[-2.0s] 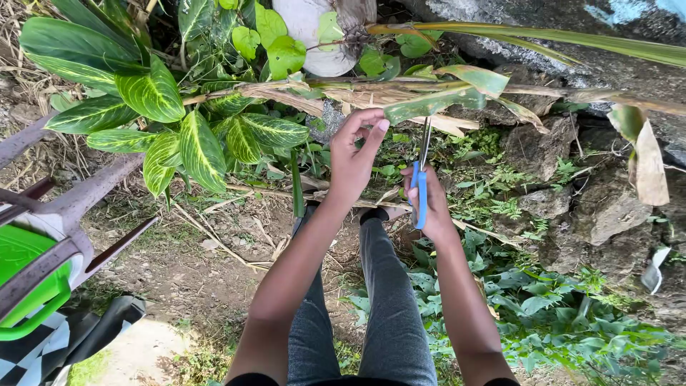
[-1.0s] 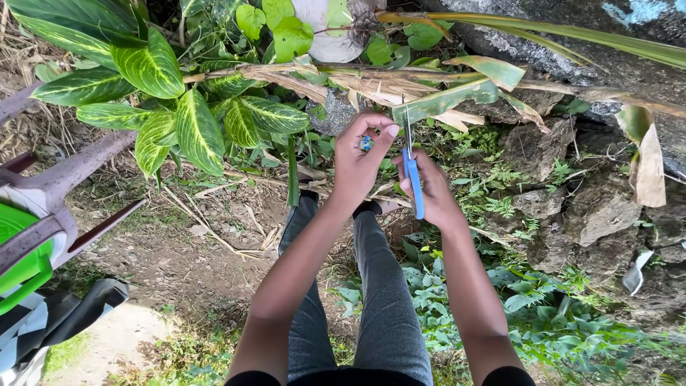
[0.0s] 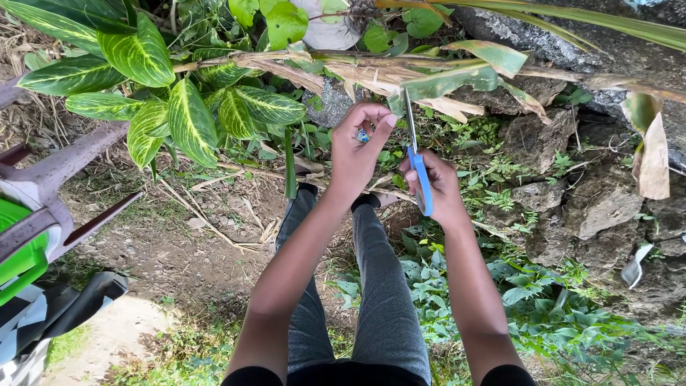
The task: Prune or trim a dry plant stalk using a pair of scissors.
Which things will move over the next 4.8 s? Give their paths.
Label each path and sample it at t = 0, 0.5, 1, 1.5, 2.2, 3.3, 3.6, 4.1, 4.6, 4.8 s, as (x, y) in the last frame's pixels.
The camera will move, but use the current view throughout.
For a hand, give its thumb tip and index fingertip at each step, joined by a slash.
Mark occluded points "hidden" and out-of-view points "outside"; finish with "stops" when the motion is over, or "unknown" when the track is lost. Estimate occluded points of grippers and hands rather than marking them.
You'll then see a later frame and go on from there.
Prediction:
blue-handled scissors: (416, 153) (416, 161) (423, 132) (422, 130) (423, 137) (426, 133) (428, 127) (430, 134) (421, 145) (427, 146)
left hand: (393, 120)/(388, 117) (387, 120)/(380, 111) (375, 113)/(376, 102) (376, 112)/(365, 71) (351, 108)/(335, 69) (362, 115)/(361, 75) (361, 114)/(362, 74) (355, 116)/(359, 76) (359, 116)/(363, 79) (363, 117)/(366, 80)
right hand: (406, 171)/(405, 169) (407, 184)/(402, 167) (406, 152)/(407, 138) (407, 146)/(408, 143) (410, 151)/(411, 157) (414, 150)/(410, 140) (410, 147)/(416, 138) (417, 150)/(420, 155) (405, 168)/(407, 153) (411, 178)/(408, 148)

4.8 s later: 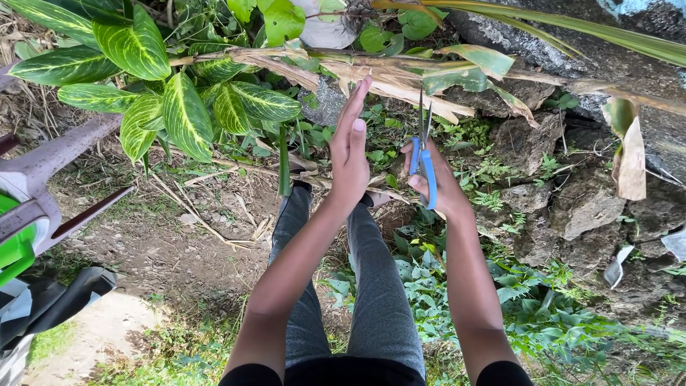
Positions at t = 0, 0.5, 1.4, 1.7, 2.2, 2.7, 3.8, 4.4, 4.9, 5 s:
blue-handled scissors: (422, 148) (432, 130) (434, 140) (431, 152) (429, 155) (436, 127) (425, 147) (425, 144) (431, 126) (431, 128)
left hand: (361, 119)/(364, 82) (378, 122)/(377, 79) (377, 127)/(369, 76) (381, 136)/(373, 86) (381, 135)/(375, 87) (380, 134)/(375, 85) (380, 135)/(376, 86) (377, 141)/(372, 94) (371, 137)/(367, 93) (372, 138)/(367, 93)
right hand: (406, 180)/(404, 149) (413, 163)/(418, 140) (422, 155)/(425, 159) (419, 169)/(422, 171) (417, 174)/(411, 155) (424, 148)/(416, 127) (413, 164)/(416, 164) (410, 163)/(407, 145) (414, 146)/(418, 137) (415, 147)/(420, 144)

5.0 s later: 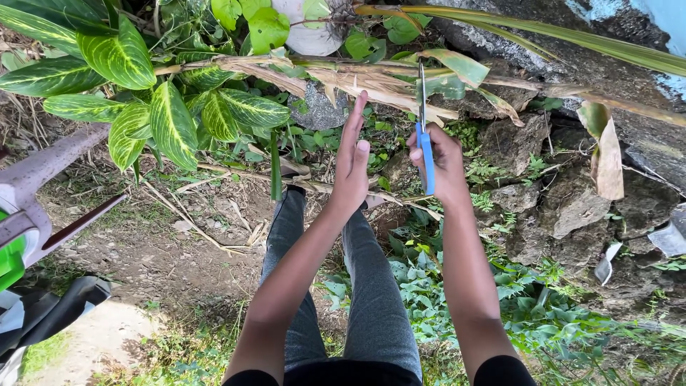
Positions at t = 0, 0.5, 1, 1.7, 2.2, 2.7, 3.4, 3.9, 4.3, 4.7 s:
blue-handled scissors: (423, 130) (413, 156) (422, 147) (422, 137) (426, 135) (428, 135) (416, 157) (425, 149) (432, 133) (429, 131)
right hand: (408, 150)/(413, 146) (401, 171)/(403, 172) (410, 166)/(407, 148) (410, 156)/(410, 155) (414, 156)/(407, 136) (413, 152)/(417, 155) (405, 175)/(400, 161) (415, 170)/(406, 148) (419, 154)/(416, 140) (416, 148)/(416, 151)

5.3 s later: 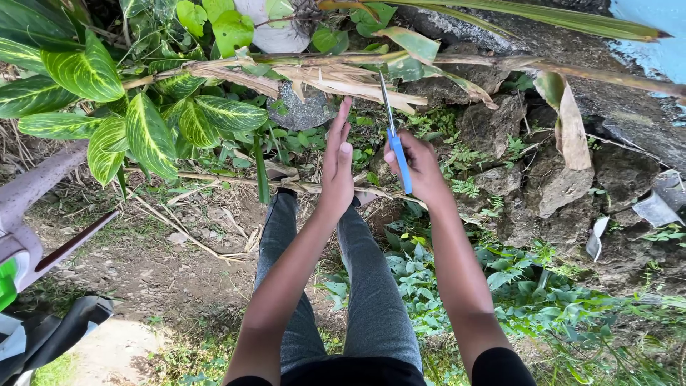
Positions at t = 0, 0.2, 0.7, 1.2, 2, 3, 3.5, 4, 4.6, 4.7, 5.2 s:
blue-handled scissors: (393, 135) (412, 147) (442, 173) (473, 165) (450, 184) (381, 172) (363, 152) (394, 142) (382, 122) (384, 118) (397, 112)
left hand: (345, 143)/(342, 103) (352, 146)/(360, 109) (385, 160)/(397, 129) (388, 169)/(402, 138) (373, 191)/(386, 156) (312, 183)/(322, 152) (292, 165)/(301, 130) (312, 142)/(324, 106) (331, 129)/(322, 81) (330, 126)/(325, 80) (348, 115)/(350, 65)
right hand: (383, 153)/(390, 155) (399, 161)/(396, 161) (431, 188)/(418, 166) (460, 174)/(443, 158) (443, 189)/(424, 195) (369, 185)/(365, 176) (350, 167)/(350, 159) (391, 158)/(371, 144) (368, 136)/(367, 134) (368, 134)/(370, 131) (377, 131)/(386, 131)

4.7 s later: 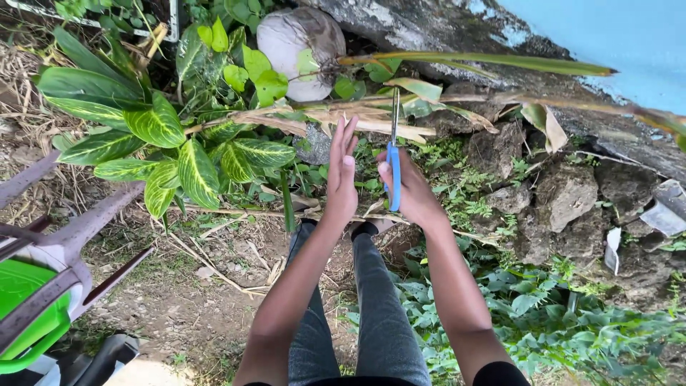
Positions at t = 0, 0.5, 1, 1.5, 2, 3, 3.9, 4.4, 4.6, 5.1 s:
blue-handled scissors: (393, 148) (405, 142) (413, 158) (407, 172) (393, 192) (403, 162) (402, 155) (394, 177) (399, 180) (406, 162)
left hand: (346, 158)/(340, 118) (362, 148)/(361, 105) (366, 151)/(370, 105) (366, 154)/(371, 105) (357, 159)/(370, 113) (353, 154)/(368, 104) (347, 157)/(363, 107) (349, 171)/(365, 121) (354, 178)/(368, 129) (353, 179)/(364, 128)
right hand: (380, 163)/(381, 160) (388, 159)/(396, 158) (400, 171)/(399, 174) (395, 186)/(395, 188) (382, 213)/(385, 198) (388, 181)/(392, 171) (390, 173)/(392, 177) (381, 198)/(388, 188) (390, 202)/(388, 190) (396, 180)/(395, 171)

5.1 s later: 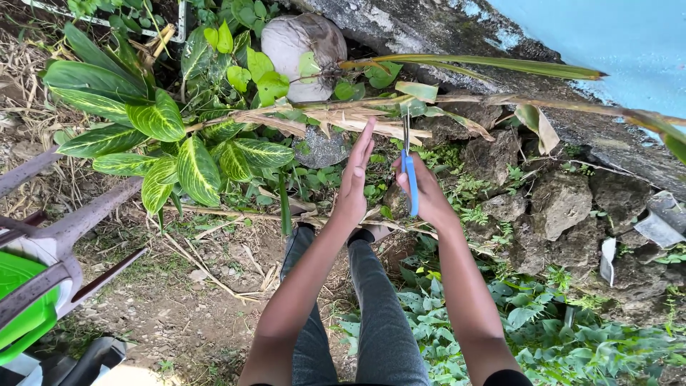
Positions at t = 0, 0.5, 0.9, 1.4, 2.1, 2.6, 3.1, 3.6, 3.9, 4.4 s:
blue-handled scissors: (408, 157) (408, 155) (408, 155) (402, 167) (400, 163) (408, 149) (408, 153) (397, 173) (402, 165) (407, 152)
right hand: (398, 174)/(397, 167) (399, 169)/(401, 171) (400, 170)/(402, 174) (393, 185)/(395, 184) (392, 181)/(383, 165) (401, 166)/(388, 161) (397, 169)/(393, 173) (390, 186)/(384, 177) (396, 183)/(387, 173) (396, 165)/(394, 164)

